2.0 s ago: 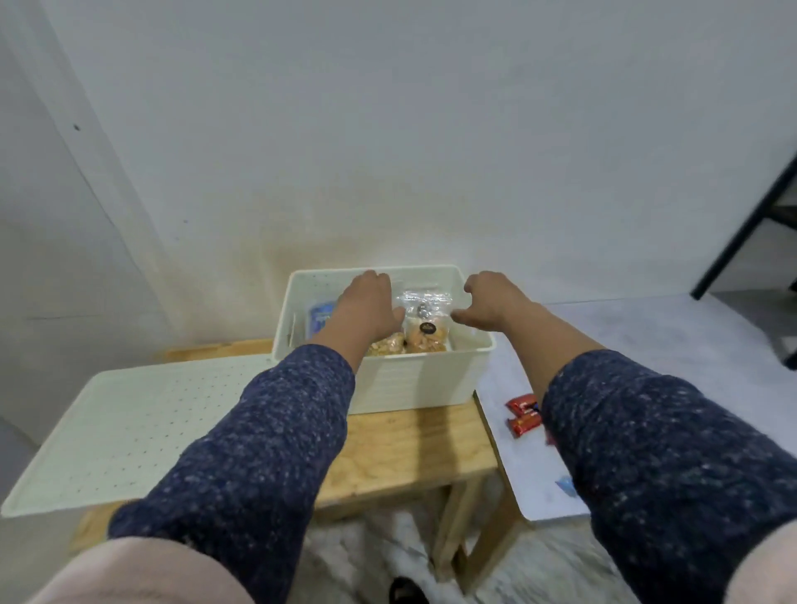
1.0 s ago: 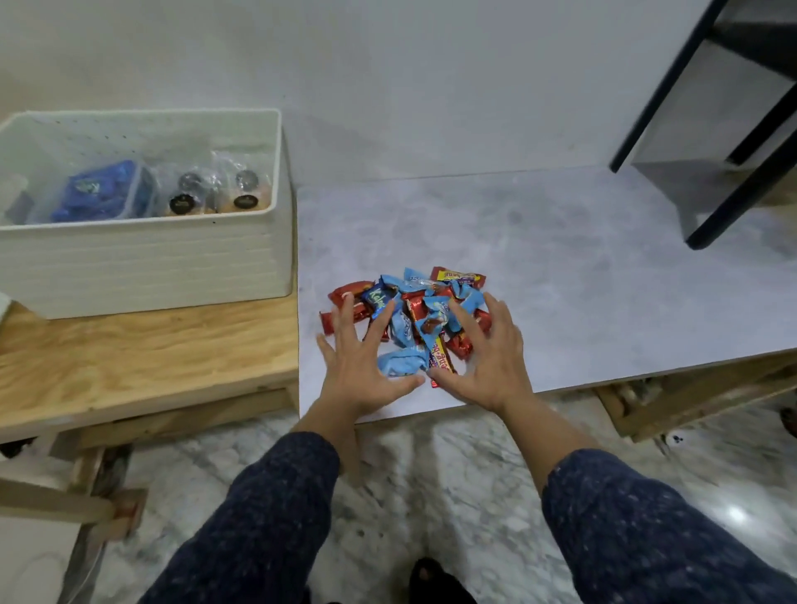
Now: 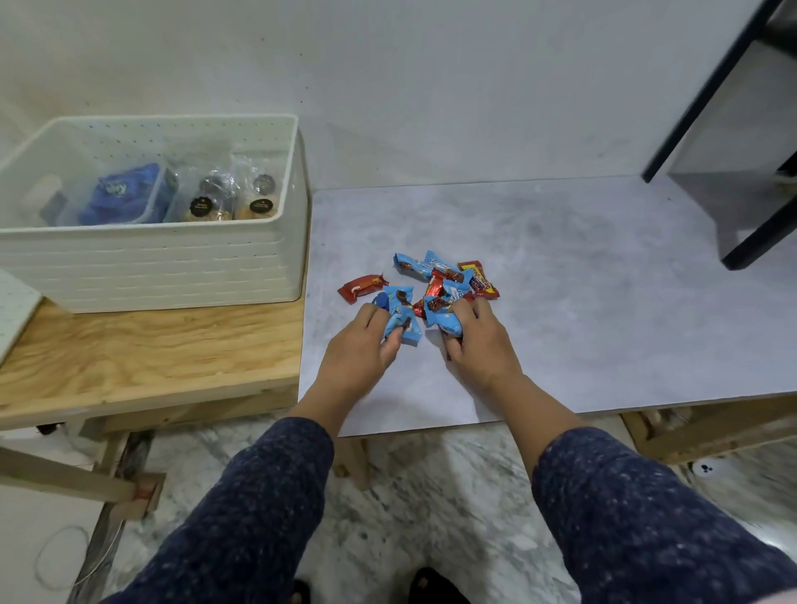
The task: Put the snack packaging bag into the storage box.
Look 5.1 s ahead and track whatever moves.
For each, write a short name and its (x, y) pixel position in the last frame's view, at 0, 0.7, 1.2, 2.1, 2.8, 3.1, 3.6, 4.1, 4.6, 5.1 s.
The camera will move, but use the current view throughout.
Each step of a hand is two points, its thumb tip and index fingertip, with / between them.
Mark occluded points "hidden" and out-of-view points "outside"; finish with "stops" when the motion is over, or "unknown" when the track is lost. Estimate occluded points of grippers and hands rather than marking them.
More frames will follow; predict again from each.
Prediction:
handful of light blue snack packets: (398, 319) (240, 136) (211, 241) hidden hidden hidden hidden hidden hidden hidden
handful of blue and red candy packets: (445, 321) (318, 164) (263, 252) hidden hidden hidden hidden hidden hidden hidden
bunch of red and blue snack packets: (365, 289) (365, 289) (365, 289) (365, 289) (384, 271) (398, 278) (391, 287) (390, 298) (356, 248) (202, 171)
bunch of light blue and red snack packets: (432, 275) (432, 275) (432, 275) (432, 275) (435, 283) (435, 277) (433, 283) (442, 284) (405, 229) (237, 159)
red and yellow snack bar: (478, 280) (478, 280) (478, 280) (478, 280) (478, 280) (478, 280) (478, 280) (441, 330) (446, 323) hidden
left hand: (397, 326)/(388, 315) (225, 137)/(218, 136) (188, 204)/(190, 185) (363, 230)/(339, 207) (428, 292)/(419, 250) (417, 288)/(419, 265) (389, 293)/(391, 277) (394, 304)/(391, 284) (361, 254)/(357, 229) (185, 160)/(175, 132)
right hand: (450, 333)/(452, 311) (293, 156)/(296, 134) (198, 204)/(232, 188) (419, 248)/(442, 199) (418, 323)/(438, 256) (419, 299)/(432, 259) (435, 298)/(438, 271) (434, 295)/(440, 270) (409, 236)/(402, 206) (223, 168)/(219, 124)

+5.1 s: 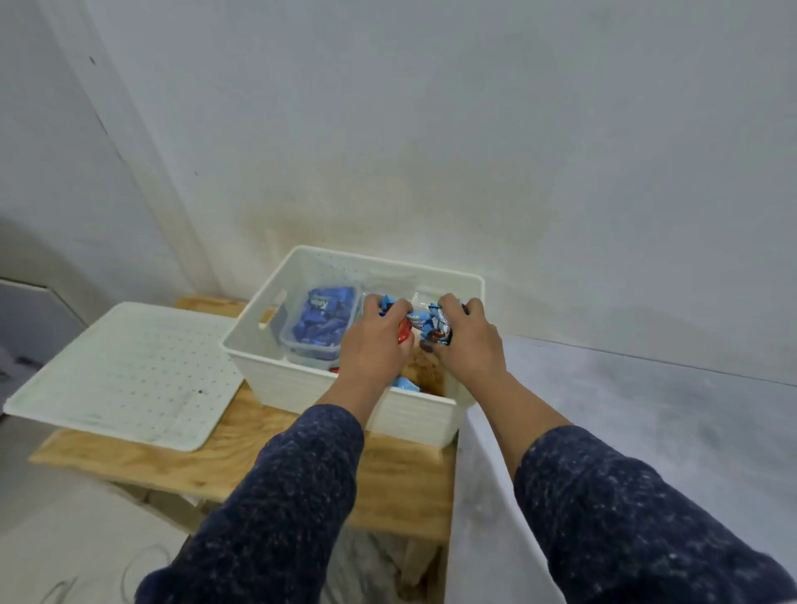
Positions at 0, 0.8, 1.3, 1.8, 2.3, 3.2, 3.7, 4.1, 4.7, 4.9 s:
white perforated box lid: (135, 371) (135, 371) (135, 371) (135, 371) (135, 371) (135, 371) (135, 371) (167, 363) (163, 358) (145, 348)
bunch of red and blue snack packets: (397, 316) (371, 359) (371, 359) (371, 359) (371, 359) hidden hidden hidden hidden hidden
left hand: (408, 333)/(405, 308) (439, 372)/(428, 362) (445, 391)/(435, 386) (445, 394)/(433, 383) (448, 394)/(436, 389) (131, 331)/(104, 326) (125, 421)/(97, 421) (174, 417)/(129, 410) (151, 408)/(109, 404) (134, 399)/(79, 404)
right hand: (433, 343)/(441, 308) (452, 358)/(469, 322) (545, 498)/(560, 456) (579, 534)/(570, 514) (481, 367)/(466, 353) (218, 317)/(244, 286) (171, 402)/(197, 378) (190, 409)/(220, 385) (153, 401)/(194, 351) (134, 388)/(182, 339)

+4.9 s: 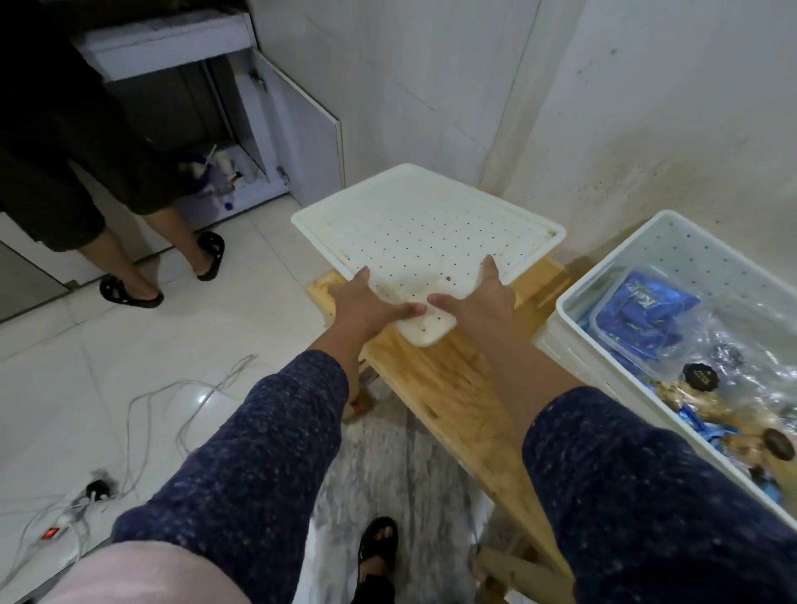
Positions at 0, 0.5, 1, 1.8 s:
white perforated box lid: (427, 239) (554, 243) (775, 372) outside
left hand: (425, 303)/(367, 270) (604, 375)/(466, 294) outside/(692, 415) outside/(762, 449)
right hand: (430, 291)/(485, 260) (599, 355)/(685, 275) outside outside

